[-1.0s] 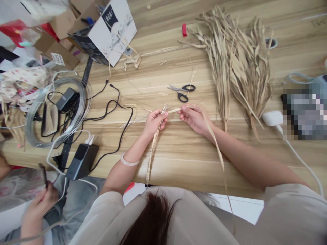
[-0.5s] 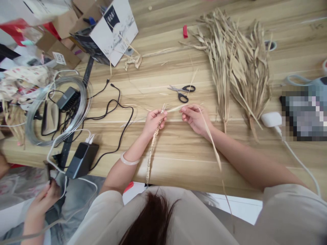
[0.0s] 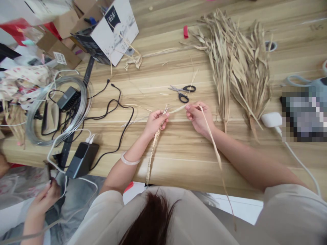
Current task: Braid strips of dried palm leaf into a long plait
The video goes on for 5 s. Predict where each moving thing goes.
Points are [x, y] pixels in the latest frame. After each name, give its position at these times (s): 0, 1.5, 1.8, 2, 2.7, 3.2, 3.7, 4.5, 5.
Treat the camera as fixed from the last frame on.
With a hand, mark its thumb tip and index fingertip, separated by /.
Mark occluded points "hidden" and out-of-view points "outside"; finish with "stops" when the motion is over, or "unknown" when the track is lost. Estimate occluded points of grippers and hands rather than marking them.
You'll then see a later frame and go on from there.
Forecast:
long dried palm leaf strip: [215, 146] [231, 146] [199, 162] [200, 162] [209, 160] [211, 161] stops
left hand: [172, 114]/[167, 117] [171, 113]/[166, 116] [171, 113]/[167, 116] [171, 113]/[167, 116] [176, 118]/[175, 123] [176, 120]/[174, 122] [177, 124]/[175, 125] [178, 121]/[175, 114] [174, 117]/[172, 112]
right hand: [185, 107]/[195, 112] [185, 107]/[185, 105] [184, 110]/[185, 108] [183, 110]/[185, 108] [176, 120]/[174, 114] [175, 119]/[177, 117] [175, 118]/[176, 115] [178, 119]/[172, 116] [179, 120]/[171, 114]

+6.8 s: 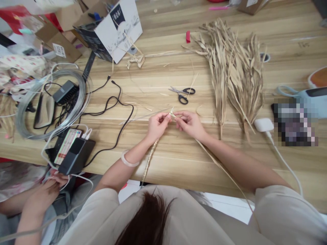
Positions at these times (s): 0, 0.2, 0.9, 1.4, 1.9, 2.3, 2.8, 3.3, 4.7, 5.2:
long dried palm leaf strip: [216, 161] [217, 163] [206, 164] [202, 162] [203, 162] [202, 161] [203, 161] [202, 161] [204, 158] [208, 155]
left hand: [172, 115]/[172, 117] [173, 115]/[172, 119] [175, 115]/[173, 119] [174, 114]/[171, 119] [174, 114]/[171, 121] [174, 114]/[170, 121] [175, 115]/[170, 122] [174, 113]/[170, 122] [175, 116]/[170, 121] [170, 112]/[165, 118]
right hand: [174, 119]/[172, 116] [176, 120]/[171, 117] [177, 123]/[170, 118] [175, 121]/[172, 121] [176, 119]/[174, 121] [175, 119]/[174, 122] [174, 119]/[173, 121] [173, 120]/[174, 123] [178, 113]/[180, 118] [180, 109]/[181, 111]

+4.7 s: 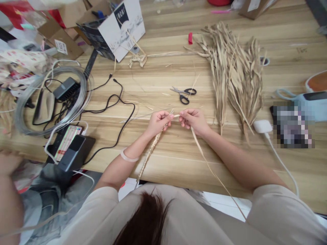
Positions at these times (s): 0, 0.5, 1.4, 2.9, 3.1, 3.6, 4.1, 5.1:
long dried palm leaf strip: [204, 157] [208, 154] [204, 152] [203, 147] [202, 147] [195, 146] [206, 147] [204, 152]
left hand: [176, 115]/[171, 120] [172, 111]/[166, 117] [172, 111]/[165, 117] [169, 110]/[166, 115] [168, 111]/[166, 114] [168, 113]/[166, 113] stops
right hand: [179, 112]/[181, 118] [182, 109]/[182, 110] [181, 112]/[183, 114] [182, 111]/[183, 111] [181, 114]/[184, 114] [178, 120]/[179, 114] [180, 113]/[179, 119] [175, 120]/[175, 120]

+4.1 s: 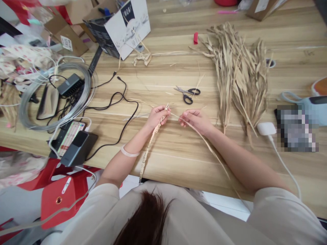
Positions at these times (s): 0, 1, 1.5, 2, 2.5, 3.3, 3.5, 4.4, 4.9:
long dried palm leaf strip: [209, 147] [207, 152] [212, 148] [205, 143] [213, 148] [204, 150] [205, 144] [208, 149] [195, 155]
left hand: [171, 112]/[169, 112] [174, 113]/[171, 112] [174, 113]/[171, 113] [175, 113]/[171, 114] [175, 114]/[171, 114] [175, 112]/[169, 113] [175, 112]/[169, 112] [176, 113]/[170, 113] [177, 115]/[171, 113]
right hand: [184, 112]/[183, 119] [179, 119]/[178, 119] [177, 120]/[178, 123] [178, 119]/[183, 120] [177, 122]/[182, 121] [179, 118]/[183, 118] [178, 120]/[181, 119] [181, 119]/[183, 119] [180, 124]/[176, 119]

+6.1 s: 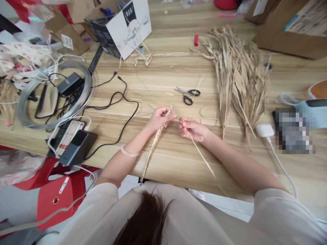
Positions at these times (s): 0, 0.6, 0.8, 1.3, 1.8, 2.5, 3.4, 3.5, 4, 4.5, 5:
long dried palm leaf strip: [200, 153] [203, 153] [206, 152] [205, 154] [203, 155] [205, 155] [211, 155] [211, 155] [212, 156] [203, 156] [209, 153]
right hand: [181, 125]/[182, 123] [181, 121]/[181, 120] [180, 120]/[181, 120] [180, 122]/[182, 121] [180, 123]/[182, 121] [179, 122]/[181, 122] [179, 122]/[181, 122] [179, 122]/[181, 122] [179, 121]/[180, 122] [178, 122]/[182, 123] [175, 118]/[177, 121]

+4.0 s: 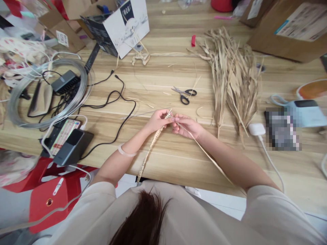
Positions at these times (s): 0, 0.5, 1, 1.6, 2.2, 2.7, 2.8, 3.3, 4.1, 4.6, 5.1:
long dried palm leaf strip: [206, 153] [198, 153] [204, 151] [207, 149] [198, 150] [192, 148] [193, 147] [208, 149] [217, 146] stops
left hand: [178, 120]/[172, 118] [178, 120]/[172, 118] [176, 117]/[171, 117] [174, 109]/[171, 117] [175, 114]/[170, 119] [175, 113]/[172, 117] [175, 112]/[171, 117] [170, 106]/[172, 113] [174, 114]/[171, 116] [173, 117]/[171, 118] [174, 118]/[171, 119]
right hand: [175, 120]/[177, 121] [174, 121]/[178, 122] [171, 117]/[174, 120] [175, 117]/[176, 119] [174, 120]/[175, 119] [174, 118]/[173, 121] [173, 120]/[171, 120] [174, 120]/[174, 120] [180, 116]/[183, 115] stops

